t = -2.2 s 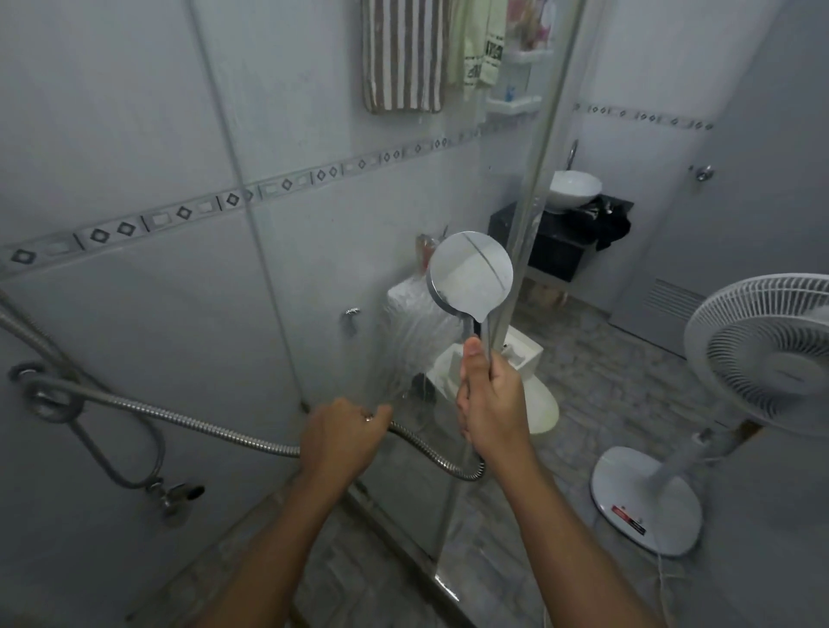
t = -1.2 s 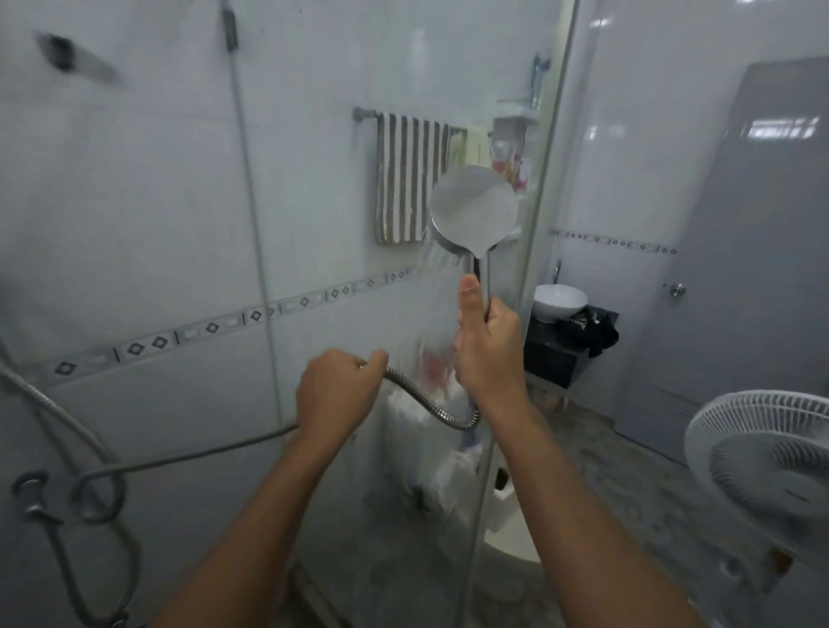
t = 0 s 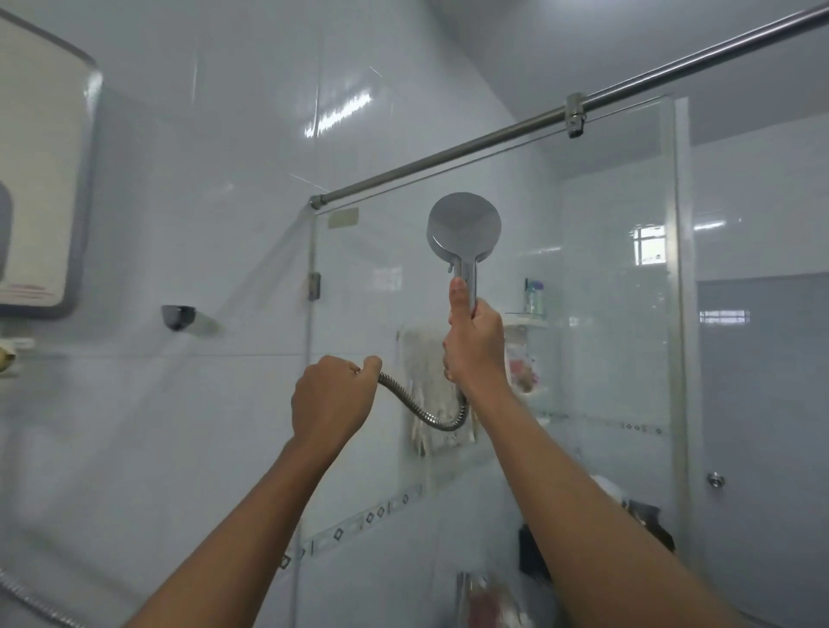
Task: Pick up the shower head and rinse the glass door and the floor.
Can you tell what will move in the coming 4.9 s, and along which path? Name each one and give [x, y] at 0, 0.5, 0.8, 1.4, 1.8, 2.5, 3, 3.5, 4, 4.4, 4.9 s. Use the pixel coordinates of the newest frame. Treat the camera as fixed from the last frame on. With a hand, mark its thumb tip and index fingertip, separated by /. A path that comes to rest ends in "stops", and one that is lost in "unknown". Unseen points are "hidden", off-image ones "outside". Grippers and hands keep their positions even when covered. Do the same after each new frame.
chrome shower head: [464, 243] [395, 235] [359, 246] [377, 390] [391, 522] outside outside outside [709, 521] [718, 271] [524, 193]
flexible metal shower hose: [39, 606] [28, 550] [27, 540] outside outside outside outside outside outside outside [478, 386]
left hand: [368, 359]/[351, 396] [311, 341]/[292, 377] [285, 350]/[266, 387] [278, 508]/[251, 566] outside outside outside outside outside [552, 419]/[545, 490] [414, 320]/[404, 366]
right hand: [454, 276]/[453, 323] [385, 257]/[392, 300] [353, 267]/[361, 307] [369, 422]/[373, 459] [380, 578]/[379, 624] outside outside outside [731, 599]/outside [717, 322]/[700, 387] [514, 221]/[508, 279]

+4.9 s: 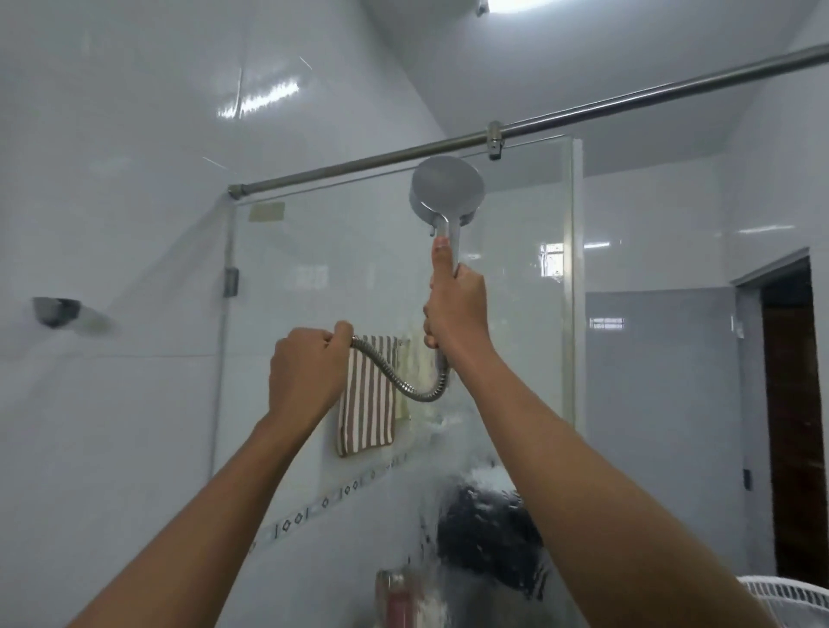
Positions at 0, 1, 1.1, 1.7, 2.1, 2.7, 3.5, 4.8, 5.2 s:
chrome shower head: [448, 207] [246, 296] [241, 328] [254, 525] outside outside outside outside hidden
flexible metal shower hose: [402, 386] outside outside outside outside outside outside hidden hidden
left hand: [341, 322]/[330, 367] [170, 389]/[151, 429] [168, 424]/[146, 468] outside outside outside outside unknown
right hand: [439, 233]/[432, 286] [243, 316]/[249, 356] [238, 350]/[245, 389] [246, 562]/[258, 609] outside outside outside outside unknown

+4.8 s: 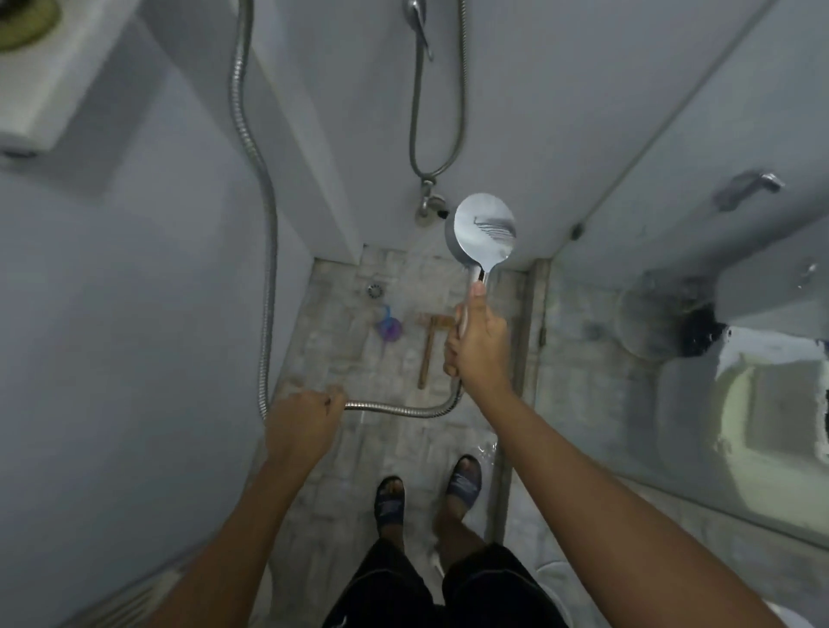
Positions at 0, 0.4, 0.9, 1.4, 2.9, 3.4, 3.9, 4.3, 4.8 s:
chrome shower head: [481, 246] [378, 312] [321, 362] [474, 425] [688, 315] [635, 201] [479, 200] [394, 220] [334, 297]
flexible metal shower hose: [269, 259] [172, 319] [137, 353] [246, 343] [355, 229] [375, 190] [272, 217] [218, 239] [146, 277]
left hand: [336, 396]/[323, 430] [263, 449]/[242, 495] [216, 483]/[197, 530] [322, 494]/[295, 535] [412, 384]/[394, 416] [408, 331]/[390, 358] [293, 361]/[286, 398] [224, 387]/[220, 424] [192, 427]/[177, 472]
right hand: [478, 285]/[455, 319] [377, 351]/[356, 375] [322, 401]/[307, 434] [457, 464]/[441, 500] [646, 354]/[590, 373] [607, 241]/[565, 274] [470, 234]/[436, 272] [385, 253]/[361, 290] [328, 326]/[310, 369]

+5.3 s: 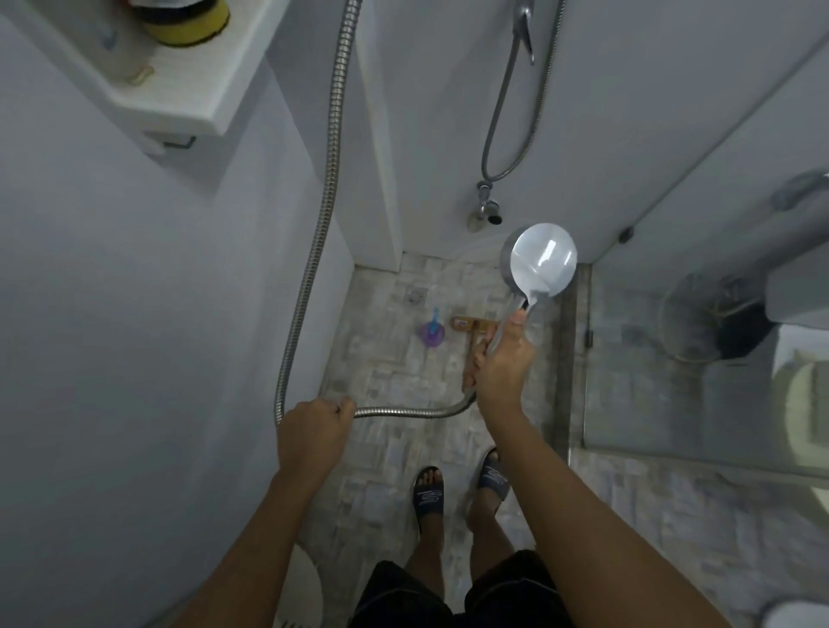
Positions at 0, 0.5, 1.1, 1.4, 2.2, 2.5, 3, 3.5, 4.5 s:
chrome shower head: [536, 274] [526, 296] [464, 331] [452, 332] [568, 361] [655, 385] [764, 364] [781, 243] [718, 24]
flexible metal shower hose: [312, 265] [301, 267] [279, 277] [277, 283] [369, 285] [424, 277] [473, 261] [495, 172] outside
left hand: [345, 399]/[333, 439] [338, 412]/[324, 454] [322, 421]/[305, 462] [321, 423]/[305, 463] [420, 426]/[406, 456] [486, 430]/[466, 453] [538, 407]/[519, 438] [528, 332]/[512, 366] [545, 32]/[511, 75]
right hand: [524, 310]/[488, 338] [518, 327]/[477, 360] [465, 357]/[432, 399] [448, 361]/[421, 400] [561, 387]/[526, 418] [643, 407]/[603, 436] [747, 389]/[692, 411] [767, 274]/[700, 308] [676, 57]/[637, 91]

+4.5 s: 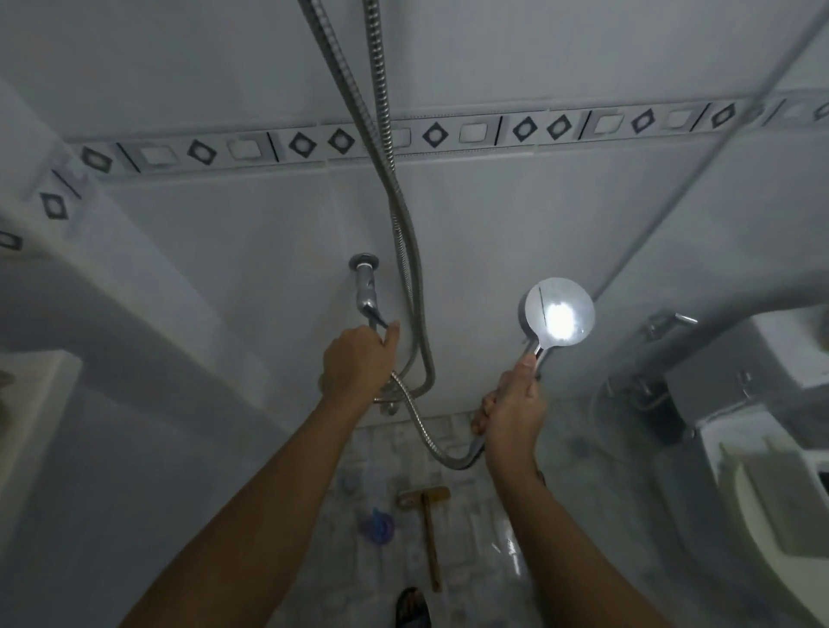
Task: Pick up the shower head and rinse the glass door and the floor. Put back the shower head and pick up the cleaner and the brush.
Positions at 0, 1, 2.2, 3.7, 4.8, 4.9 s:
chrome shower head: [554, 325] [582, 335] hidden hidden hidden hidden
flexible metal shower hose: [412, 259] [360, 302] [370, 89] [501, 43] [490, 180] [490, 180]
left hand: [393, 320]/[373, 355] [377, 382]/[366, 431] outside/[672, 72] outside [442, 377]/[433, 357] [432, 436]/[427, 422]
right hand: [529, 355]/[505, 389] [557, 372]/[526, 403] unknown

